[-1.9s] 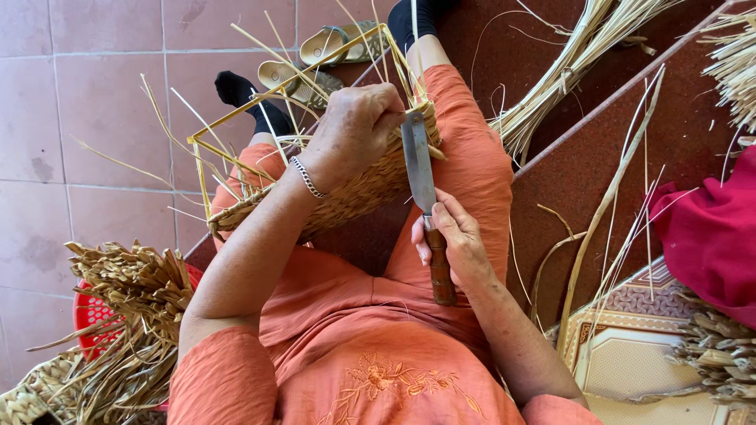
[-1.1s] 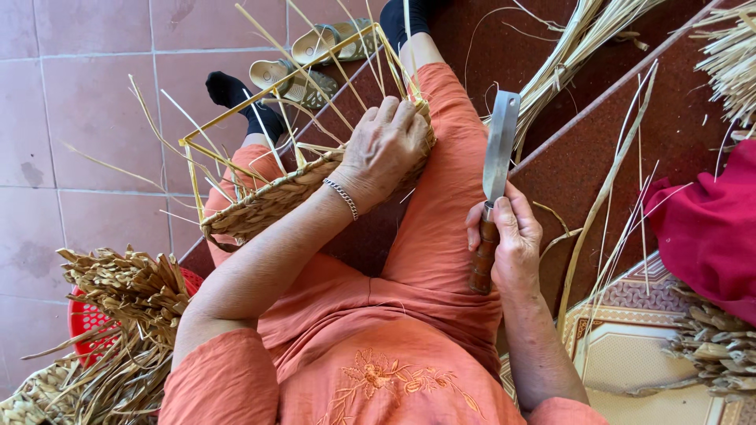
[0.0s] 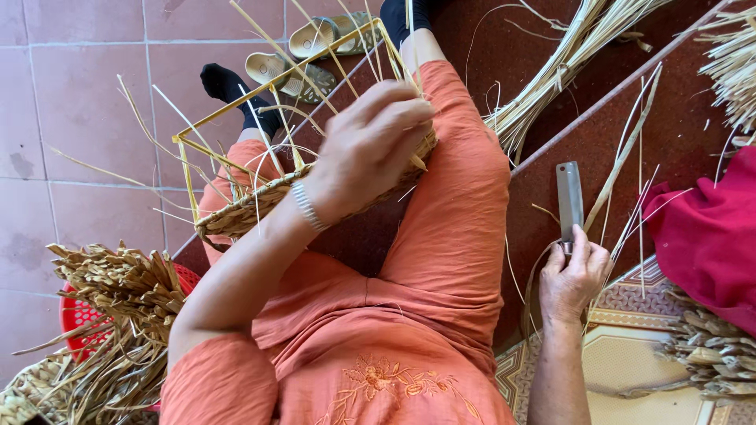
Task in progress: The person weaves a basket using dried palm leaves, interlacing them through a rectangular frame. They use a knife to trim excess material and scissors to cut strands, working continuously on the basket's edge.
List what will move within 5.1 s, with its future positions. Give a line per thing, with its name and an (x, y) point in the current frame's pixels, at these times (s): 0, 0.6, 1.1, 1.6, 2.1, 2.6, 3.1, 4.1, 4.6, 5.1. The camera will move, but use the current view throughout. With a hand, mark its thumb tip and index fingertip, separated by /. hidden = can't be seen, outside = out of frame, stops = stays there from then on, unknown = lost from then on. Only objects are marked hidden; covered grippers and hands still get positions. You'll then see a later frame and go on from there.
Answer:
woven basket on rectangular wire frame: (305, 159) (277, 158) (260, 142) (218, 184) (227, 168) (232, 122) (177, 107) (150, 86) (156, 90) (160, 93)
knife with wooden handle: (571, 242) (543, 223) stops
left hand: (421, 134)/(424, 115) (368, 137)/(368, 119) (368, 119)/(355, 117) (286, 151)/(283, 152) (292, 141)/(299, 138) (305, 65)/(312, 61) (294, 49)/(306, 32) (285, 52)/(280, 27) (290, 39)/(288, 30) (297, 52)/(301, 35)
right hand: (555, 242)/(577, 222) (401, 157)/(412, 143) (401, 129)/(415, 115) (472, 66)/(479, 75) (372, 71)/(375, 69) (373, 51)/(373, 40) (345, 66)/(371, 36) (320, 72)/(354, 14) stops

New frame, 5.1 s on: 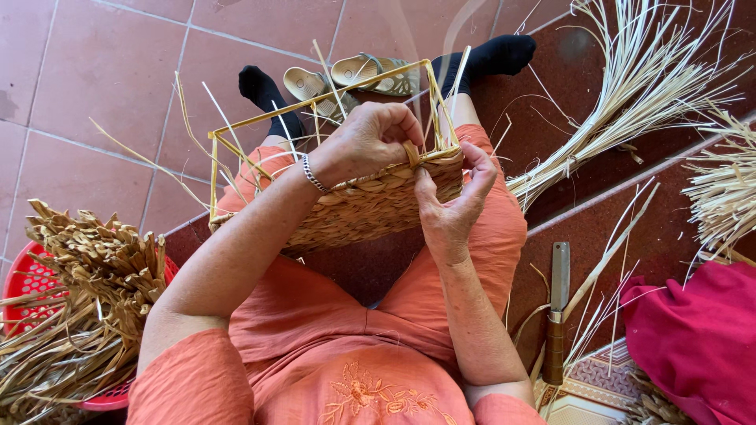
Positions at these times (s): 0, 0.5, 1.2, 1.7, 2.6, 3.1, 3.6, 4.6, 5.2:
woven basket on rectangular wire frame: (337, 179) (339, 179) (328, 173) (320, 172) (341, 174) (346, 176) (347, 176) (346, 176) (349, 181)
left hand: (409, 153)/(416, 143) (422, 153)/(433, 139) (404, 170)/(408, 155) (414, 182)/(409, 164) (439, 142)/(446, 133) (446, 151)/(444, 149) (459, 160)/(454, 155) (445, 179)/(443, 163) (457, 189)/(450, 156)
right hand: (422, 172)/(464, 147) (421, 173)/(442, 166) (451, 197)/(458, 203) (442, 184)/(449, 184) (455, 163)/(483, 147) (459, 166)/(483, 153) (463, 165)/(477, 166) (462, 192)/(470, 194) (486, 181)/(496, 179)

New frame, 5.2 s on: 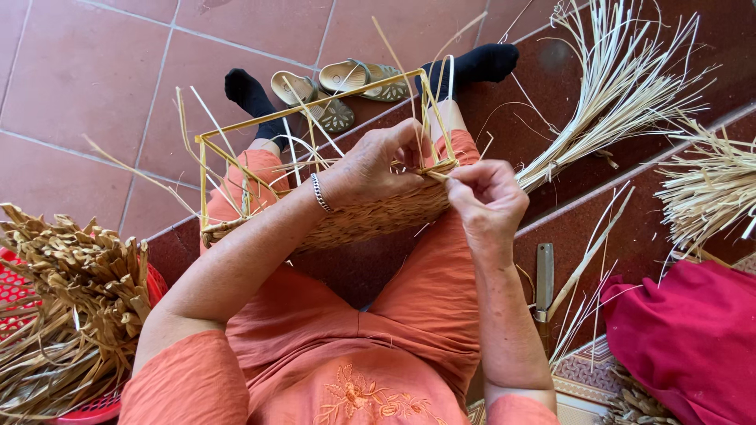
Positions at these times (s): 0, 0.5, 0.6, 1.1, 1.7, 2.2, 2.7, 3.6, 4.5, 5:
woven basket on rectangular wire frame: (331, 179) (330, 178) (330, 178) (331, 177) (338, 178) (331, 178) (331, 193) (364, 230) (363, 252) (363, 252)
thin pale strip: hidden hidden hidden hidden hidden hidden (542, 317) (511, 341) (541, 396) outside
left hand: (428, 186)/(422, 156) (427, 156)/(429, 153) (428, 154)/(426, 145) (430, 172)/(434, 165) (439, 160)/(440, 168) (438, 163)/(436, 157) (416, 181)/(412, 178) (431, 219)/(439, 198) (494, 358)/(499, 353) (458, 335)/(465, 325)
right hand: (454, 179)/(462, 177) (446, 168)/(468, 157) (440, 167)/(459, 158) (444, 169)/(467, 160) (450, 170)/(464, 172) (446, 174)/(451, 174) (442, 206)/(456, 207) (521, 355)/(526, 359) (551, 370)/(552, 370) (590, 407)/(591, 409)

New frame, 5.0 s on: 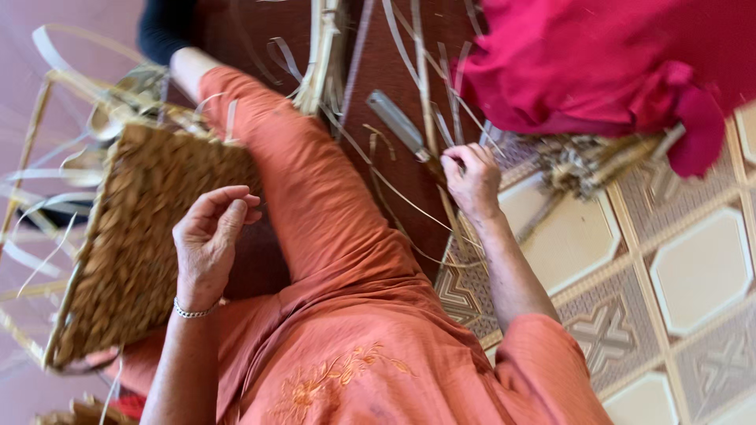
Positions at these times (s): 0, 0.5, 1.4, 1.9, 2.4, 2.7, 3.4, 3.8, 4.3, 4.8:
woven basket on rectangular wire frame: (130, 230) (130, 230) (70, 192) (56, 210) (41, 231) stops
thin pale strip: (413, 207) (131, 273) hidden hidden hidden hidden hidden hidden hidden hidden
long pale dried leaf strand: hidden hidden outside outside outside outside (56, 331) (76, 295) outside hidden
left hand: (244, 204)/(248, 190) (110, 321)/(112, 307) outside outside outside outside outside (103, 409)/(39, 420) outside outside
right hand: (446, 153)/(448, 153) (189, 128)/(183, 115) (2, 95)/outside unknown

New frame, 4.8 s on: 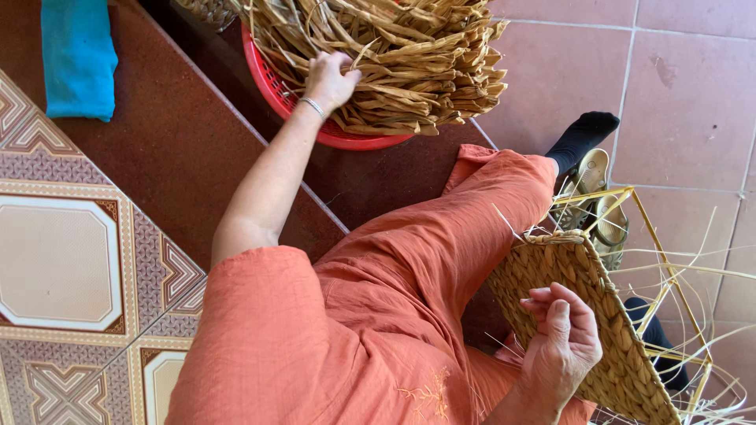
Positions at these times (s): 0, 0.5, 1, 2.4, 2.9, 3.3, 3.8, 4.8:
tan dried leaf strand: (354, 61) (346, 53) (366, 90) hidden hidden hidden hidden hidden
long brown dried leaf strand: hidden hidden hidden (395, 111) (450, 320) (463, 383) (444, 405) outside
left hand: (378, 62)/(364, 43) (362, 58)/(364, 57) (347, 71)/(364, 67) (398, 114)/(400, 115) (476, 350)/(474, 346) (480, 409)/(475, 404) outside outside
right hand: (561, 302)/(558, 287) (556, 300)/(553, 288) (549, 296)/(546, 284) (516, 303)/(515, 290) (522, 383)/(522, 366) outside outside outside

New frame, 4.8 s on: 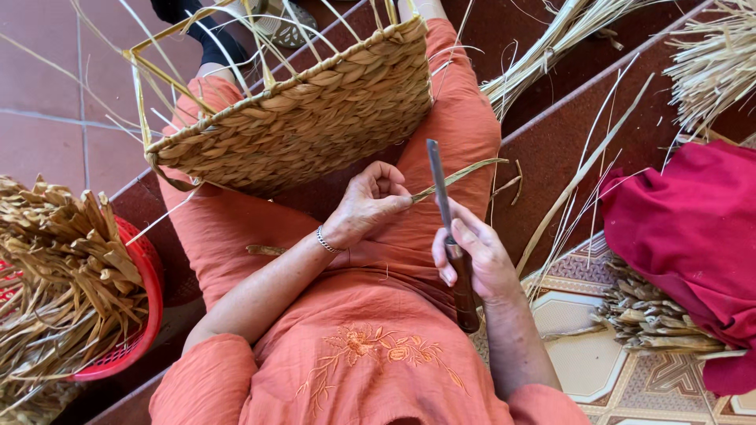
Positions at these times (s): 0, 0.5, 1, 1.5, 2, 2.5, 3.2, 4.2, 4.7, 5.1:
woven basket on rectangular wire frame: (283, 100) (283, 100) (283, 100) (283, 100) (283, 100) (283, 100) (283, 100) (283, 100) (283, 100) (323, 59)
knife with wooden handle: (451, 238) (442, 239) (439, 221) (500, 184) (536, 200) (548, 201) (558, 181) stops
long brown dried leaf strand: (384, 210) (392, 210) (384, 214) (380, 217) (376, 233) (381, 226) (171, 240) hidden hidden hidden
short cut piece of dried leaf: hidden hidden hidden (474, 218) (440, 184) (456, 177) hidden (373, 160) (441, 77) (478, 7)
left hand: (406, 199)/(402, 181) (415, 199)/(409, 183) (424, 205)/(422, 205) (435, 216)/(434, 211) (416, 212)/(415, 213) (425, 205)/(427, 205) (127, 194)/(133, 187) (311, 184)/(302, 156) (430, 65)/(429, 55) outside
right hand: (458, 224)/(437, 197) (445, 226)/(430, 195) (437, 224)/(440, 191) (488, 185)/(503, 156) (519, 186)/(570, 164) (537, 192)/(573, 171) (424, 143)/(413, 130) (388, 167)/(387, 166) (442, 84)/(452, 77) (472, 14)/(481, 6)

